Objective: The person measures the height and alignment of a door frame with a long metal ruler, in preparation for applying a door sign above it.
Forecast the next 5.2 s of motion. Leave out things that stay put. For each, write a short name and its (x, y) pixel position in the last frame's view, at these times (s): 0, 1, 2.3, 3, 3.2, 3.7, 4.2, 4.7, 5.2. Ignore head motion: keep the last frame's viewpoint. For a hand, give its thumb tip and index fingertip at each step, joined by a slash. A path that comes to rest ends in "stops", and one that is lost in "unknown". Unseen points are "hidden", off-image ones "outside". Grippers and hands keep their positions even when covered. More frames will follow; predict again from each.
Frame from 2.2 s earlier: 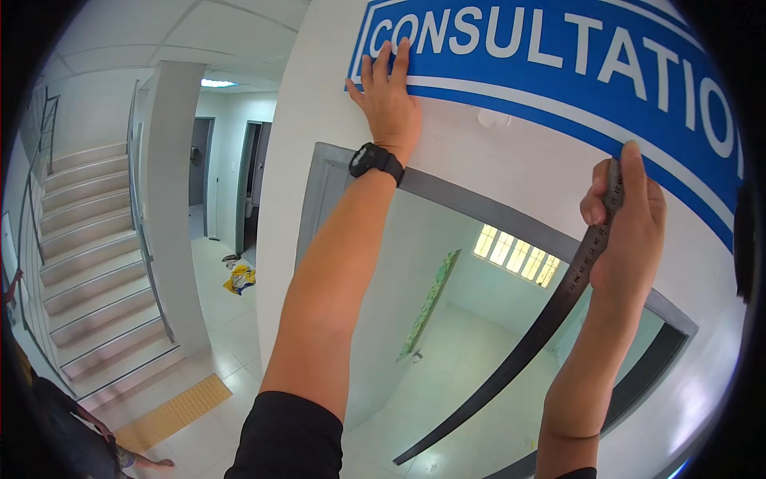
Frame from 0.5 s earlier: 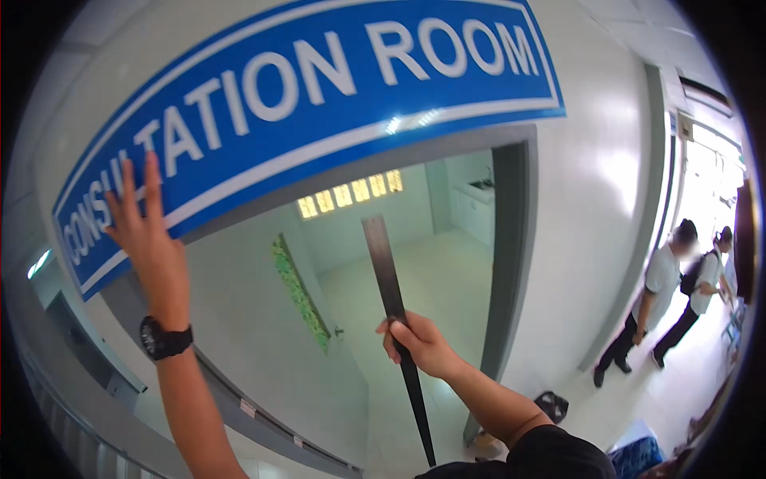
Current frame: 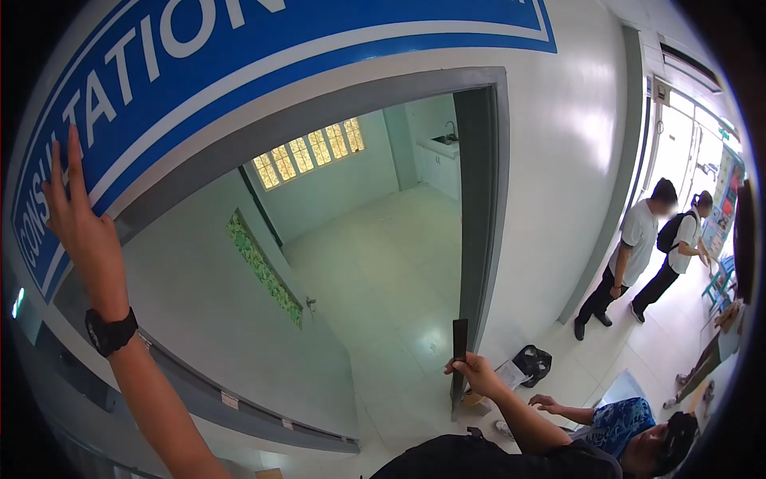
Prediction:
blue Consultation Room sign: (129, 62) (277, 49) (176, 294) (218, 327) (121, 215) (152, 25) (155, 26) (176, 22) (202, 7)
long metal ruler: (458, 374) (494, 381) hidden hidden hidden hidden hidden hidden hidden
left hand: (86, 190)/(80, 137) (170, 96)/(178, 1) (168, 330)/(116, 342) (168, 342)/(126, 359) (135, 282)/(71, 273) (130, 146)/(80, 90) (131, 153)/(88, 93) (129, 152)/(87, 97) (132, 140)/(93, 109)
right hand: (454, 363)/(449, 366) (489, 398)/(489, 397) (503, 192)/(490, 169) (502, 226)/(502, 203) (517, 120)/(527, 90) outside outside outside outside

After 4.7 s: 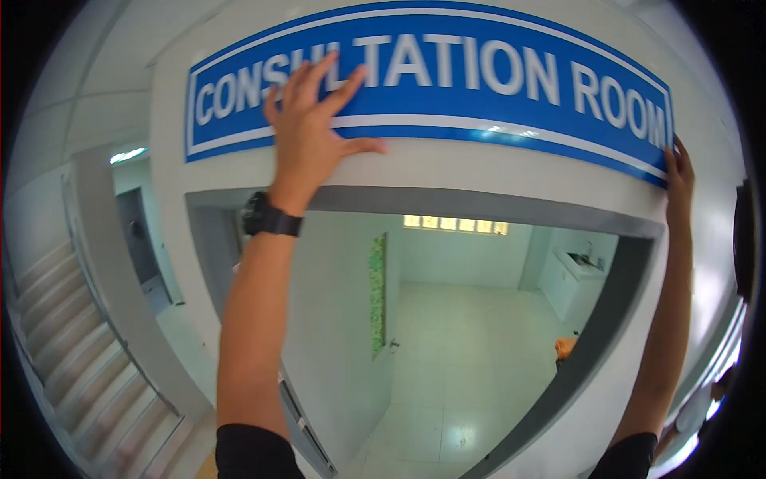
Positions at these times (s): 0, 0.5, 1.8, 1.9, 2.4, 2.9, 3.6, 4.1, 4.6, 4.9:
blue Consultation Room sign: (450, 66) (468, 63) (484, 71) (496, 71) (523, 76) (496, 72) (444, 66) (457, 65) (431, 61) (428, 65)
left hand: (380, 150)/(365, 77) (397, 146)/(368, 92) (353, 130)/(346, 90) (350, 129)/(345, 89) (348, 127)/(343, 86) (354, 130)/(350, 87) (374, 136)/(365, 89) (382, 140)/(365, 93) stops

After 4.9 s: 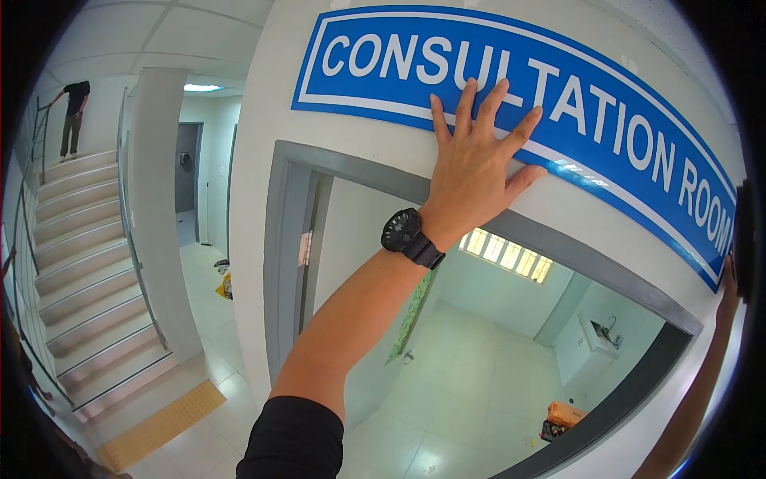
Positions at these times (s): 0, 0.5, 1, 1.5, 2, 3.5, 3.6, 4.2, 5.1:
left hand: (542, 175)/(538, 121) (542, 175)/(539, 121) (539, 173)/(539, 120) (522, 161)/(532, 114) (519, 164)/(525, 114) (517, 160)/(527, 113) (519, 160)/(527, 113) (538, 171)/(539, 118) (540, 172)/(539, 121)

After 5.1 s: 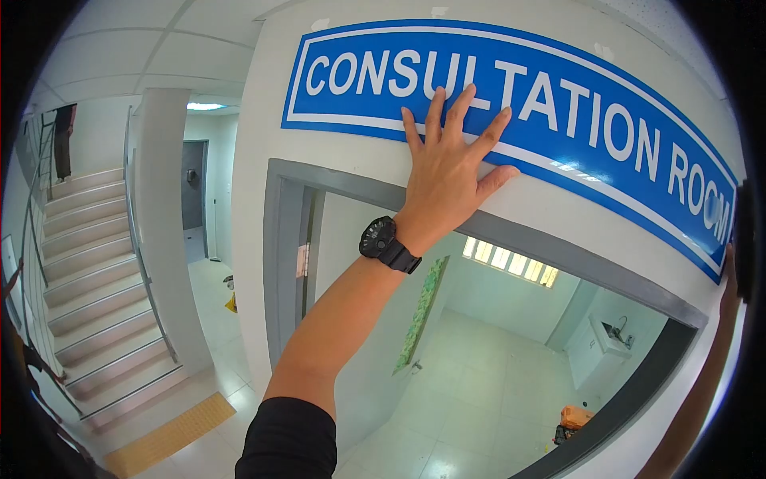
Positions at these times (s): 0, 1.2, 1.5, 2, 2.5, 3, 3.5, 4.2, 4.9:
blue Consultation Room sign: (578, 115) (599, 125) (553, 103) (618, 128) (643, 149) (672, 173) (664, 158) (619, 133) (580, 116)
left hand: (514, 174)/(509, 122) (493, 162)/(500, 118) unknown

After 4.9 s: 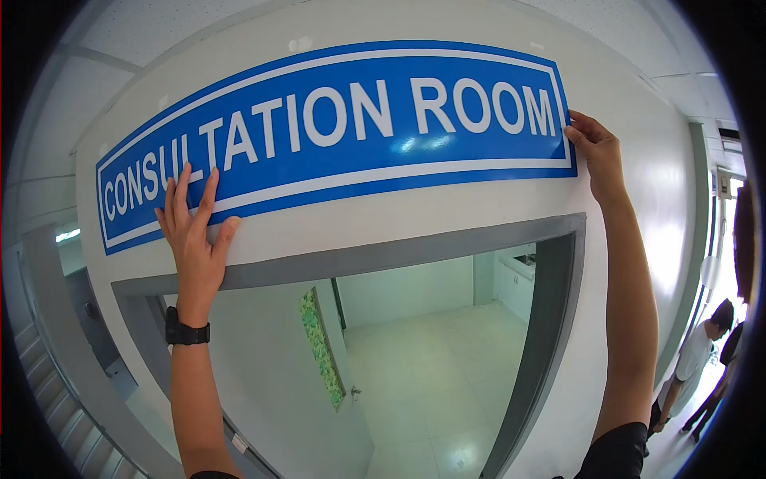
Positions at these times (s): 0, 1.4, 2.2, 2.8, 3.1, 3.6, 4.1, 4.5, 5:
blue Consultation Room sign: (275, 129) (295, 127) (264, 135) (279, 127) (278, 128) (316, 119) (321, 117) (282, 130) (279, 129)
left hand: (232, 216)/(216, 177) (238, 219)/(215, 177) (242, 221)/(217, 178) (237, 217)/(218, 176) (236, 215)/(218, 176) (246, 215)/(222, 174) (245, 215)/(218, 173) (246, 209)/(215, 170) (252, 198)/(231, 145)

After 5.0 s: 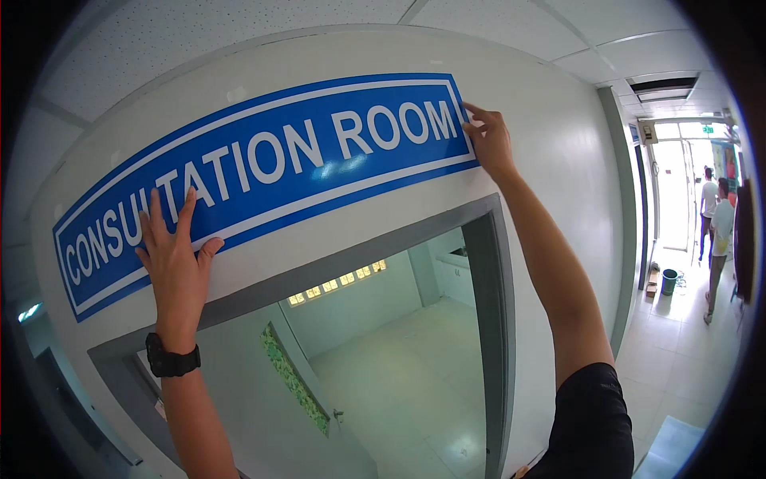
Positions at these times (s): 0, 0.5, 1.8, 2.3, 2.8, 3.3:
left hand: (211, 239)/(187, 193) (210, 241)/(190, 194) (108, 215)/(77, 192) (67, 246)/(49, 234) (84, 227)/(65, 212) (163, 224)/(138, 188)
right hand: (465, 127)/(462, 111) (396, 105)/(421, 73) (310, 141)/(324, 94) (313, 140)/(325, 93) (310, 140)/(321, 95) (353, 107)/(376, 56)

